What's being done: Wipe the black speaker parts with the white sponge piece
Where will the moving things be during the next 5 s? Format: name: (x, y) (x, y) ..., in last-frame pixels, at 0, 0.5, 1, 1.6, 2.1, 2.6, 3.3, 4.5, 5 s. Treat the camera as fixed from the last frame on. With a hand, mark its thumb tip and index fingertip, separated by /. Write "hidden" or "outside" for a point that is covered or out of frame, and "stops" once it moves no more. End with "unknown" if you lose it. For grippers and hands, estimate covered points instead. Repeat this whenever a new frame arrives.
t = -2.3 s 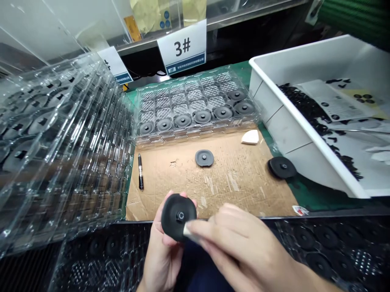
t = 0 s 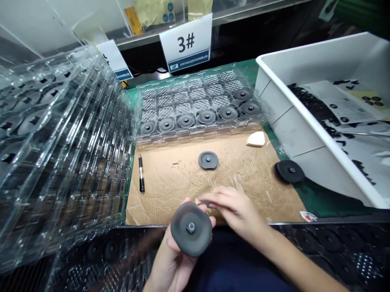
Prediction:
black oval speaker part: (191, 229) (189, 230) (186, 230) (192, 220) (188, 226) (191, 238) hidden (179, 217) (183, 220)
white sponge wedge: (200, 201) (189, 224) (164, 280) (208, 201) (183, 249) (190, 203) (173, 230) (179, 240) (236, 205)
right hand: (213, 199)/(198, 201) (189, 246)/(173, 244) (176, 286)/(163, 280) (209, 204)/(195, 190) (200, 246)/(180, 244) (206, 203)/(187, 206) (203, 237)/(181, 232) (181, 237)/(163, 234) (240, 200)/(229, 192)

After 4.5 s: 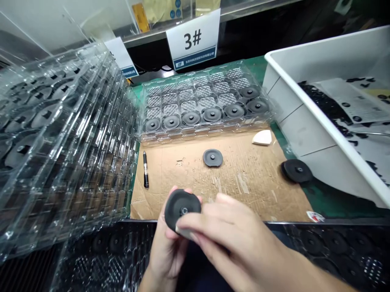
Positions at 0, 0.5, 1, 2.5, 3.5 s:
black oval speaker part: (183, 212) (189, 214) (168, 216) (217, 210) (233, 87)
white sponge wedge: (185, 232) (241, 201) hidden (186, 194) hidden
left hand: (181, 226)/(176, 193) (181, 230)/(182, 189) (146, 214)/(174, 197) (204, 205)/(205, 217) (176, 136)/(182, 140)
right hand: (187, 230)/(169, 226) (245, 196)/(234, 188) (186, 198)/(180, 192) (237, 190)/(225, 189) (227, 93)/(232, 78)

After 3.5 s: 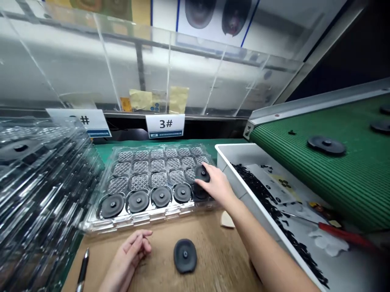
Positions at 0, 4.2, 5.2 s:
left hand: (144, 233)/(151, 232) outside outside
right hand: (198, 178)/(200, 165) outside outside

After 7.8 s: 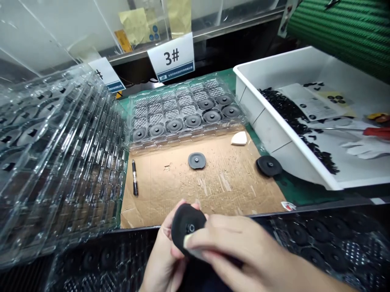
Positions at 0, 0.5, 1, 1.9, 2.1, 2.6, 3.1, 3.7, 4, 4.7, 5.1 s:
white sponge wedge: (194, 247) (183, 214) (179, 196) (169, 236) (158, 203) (191, 244) (196, 188) hidden hidden (191, 230) (220, 206)
black oval speaker part: (189, 230) hidden hidden (158, 219) (160, 225) (177, 226) (181, 230) (192, 235) (190, 245) (171, 213) (169, 210)
right hand: (203, 238)/(184, 236) (191, 221)/(178, 226) (179, 200)/(167, 199) (154, 226)/(142, 226) (160, 219)/(148, 213) (192, 233)/(175, 233) (201, 191)/(188, 188) (201, 221)/(180, 224) (190, 234)/(172, 235) (195, 230)/(178, 218) (216, 196)/(205, 189)

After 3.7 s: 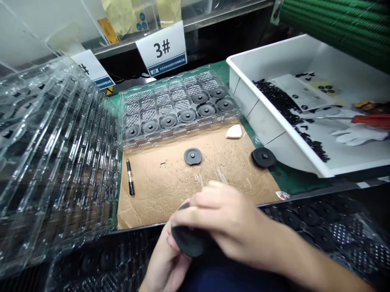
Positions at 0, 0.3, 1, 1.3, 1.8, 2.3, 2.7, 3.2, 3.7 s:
white sponge wedge: hidden hidden (185, 224) (212, 200) (166, 214) (178, 208) (208, 211) (185, 213) (152, 226)
black oval speaker part: (191, 234) (189, 244) (168, 213) (166, 211) (173, 219) (180, 227) (175, 228) hidden hidden
left hand: (172, 240)/(183, 217) (173, 236)/(185, 208) (157, 234)/(160, 191) (152, 227)/(158, 187) unknown
right hand: (199, 220)/(177, 224) (188, 234)/(169, 237) (193, 229)/(175, 218) (213, 193)/(203, 186) (179, 220)/(165, 218) (203, 204)/(180, 207) (213, 203)/(202, 196) (189, 219)/(172, 222) (180, 217)/(162, 224)

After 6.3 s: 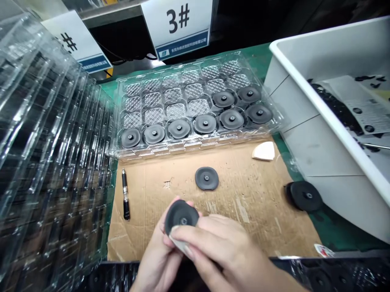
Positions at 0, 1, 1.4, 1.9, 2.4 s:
white sponge wedge: (180, 243) outside (178, 264) stops
black oval speaker part: (182, 221) outside outside outside outside

